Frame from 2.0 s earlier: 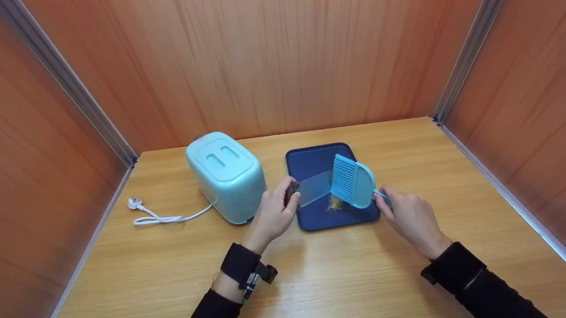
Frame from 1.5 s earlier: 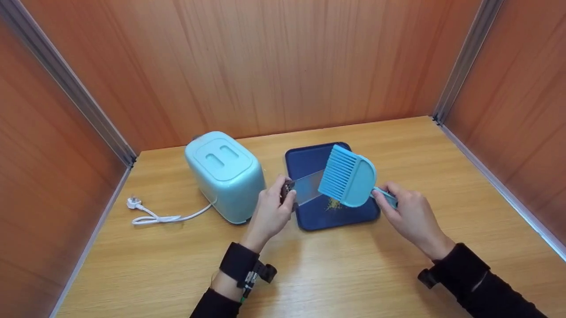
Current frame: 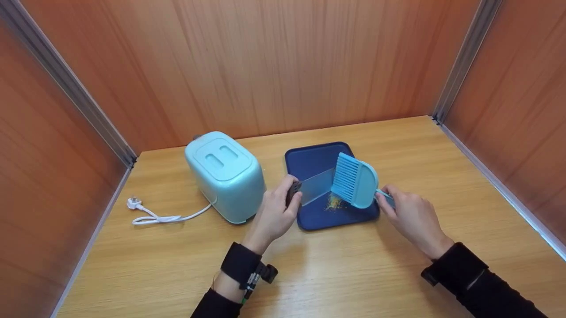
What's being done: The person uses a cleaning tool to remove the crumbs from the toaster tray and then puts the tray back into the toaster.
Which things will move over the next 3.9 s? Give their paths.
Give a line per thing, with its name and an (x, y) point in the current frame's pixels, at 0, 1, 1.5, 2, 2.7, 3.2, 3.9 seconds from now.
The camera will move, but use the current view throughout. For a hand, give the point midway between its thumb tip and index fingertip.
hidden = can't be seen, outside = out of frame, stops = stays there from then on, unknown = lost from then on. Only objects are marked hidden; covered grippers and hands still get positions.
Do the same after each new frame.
light blue hand brush: (358, 182) (357, 177) (357, 178) (343, 186) (357, 181) (352, 173) (357, 180)
right hand: (375, 198) (375, 195) (374, 195) (363, 203) (377, 198) stops

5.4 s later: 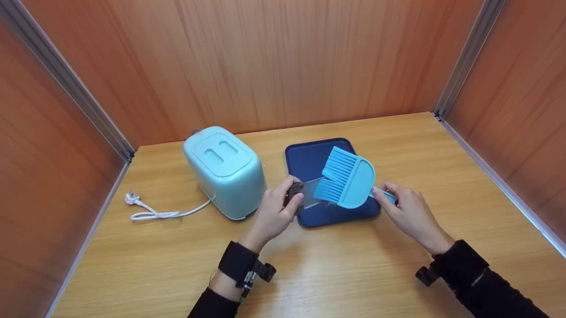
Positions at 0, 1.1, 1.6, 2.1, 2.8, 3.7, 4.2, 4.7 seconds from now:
light blue hand brush: (350, 180) (362, 172) (348, 182) (353, 181) (353, 178) (356, 176) (357, 177) (357, 171)
metal toaster crumb tray: (309, 192) (310, 184) (309, 186) (311, 186) (310, 184) stops
right hand: (368, 194) (380, 190) (369, 199) (374, 198) (372, 198) (374, 194) stops

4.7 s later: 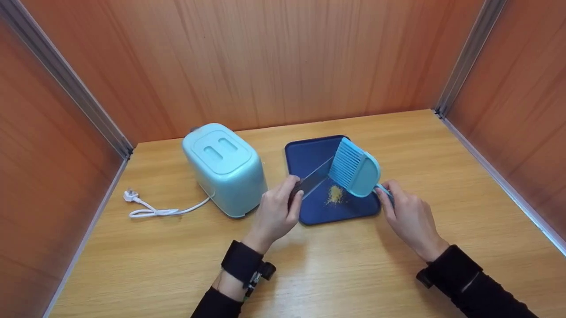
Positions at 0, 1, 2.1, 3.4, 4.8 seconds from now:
light blue hand brush: (357, 169) (348, 196) (344, 196) (350, 183) (346, 195)
right hand: (376, 192) (367, 208) (366, 206) (370, 198) (367, 208)

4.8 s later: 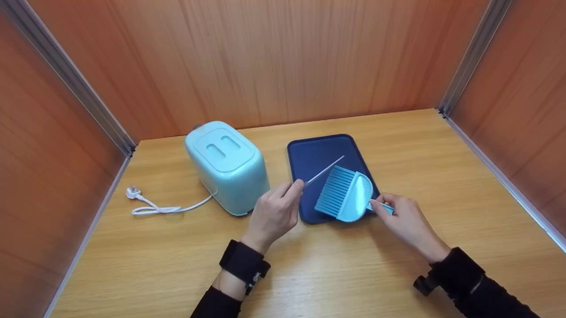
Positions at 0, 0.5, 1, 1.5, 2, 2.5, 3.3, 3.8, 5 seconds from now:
light blue hand brush: (348, 194) (346, 193) (354, 190) (367, 180) (390, 168) (414, 167) (420, 175) stops
metal toaster crumb tray: (321, 172) (321, 173) (323, 175) (314, 174) (308, 174) (303, 179) (299, 185) (299, 184) (313, 170)
left hand: (299, 188) (299, 190) (300, 191) (294, 186) (286, 184) (282, 188) (273, 191) (272, 193) (301, 200)
right hand: (370, 207) (366, 206) (374, 203) (385, 195) (408, 188) (427, 187) (434, 195) (437, 196) (333, 201)

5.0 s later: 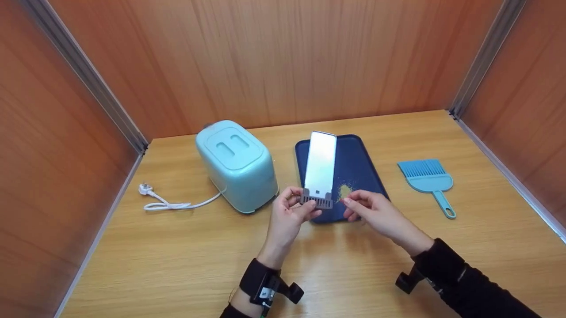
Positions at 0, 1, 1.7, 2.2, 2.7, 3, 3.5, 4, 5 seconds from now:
metal toaster crumb tray: (320, 170) (318, 177) (313, 199) (297, 223) (283, 227) (281, 225) (274, 218) (272, 214) (268, 210)
left hand: (308, 199) (312, 199) (270, 160) (253, 158) stops
right hand: (339, 201) (329, 206) (329, 222) (314, 240) (300, 244) (296, 241) (286, 233) (284, 223) (273, 208)

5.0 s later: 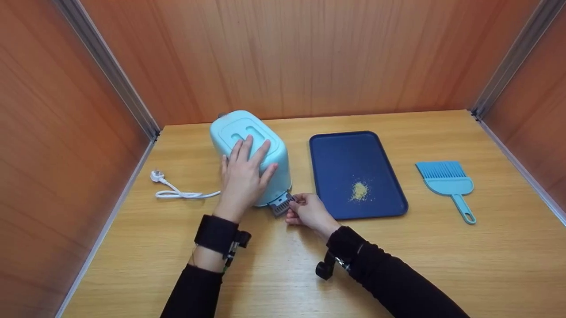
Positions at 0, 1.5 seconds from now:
right hand: (285, 203) (283, 191)

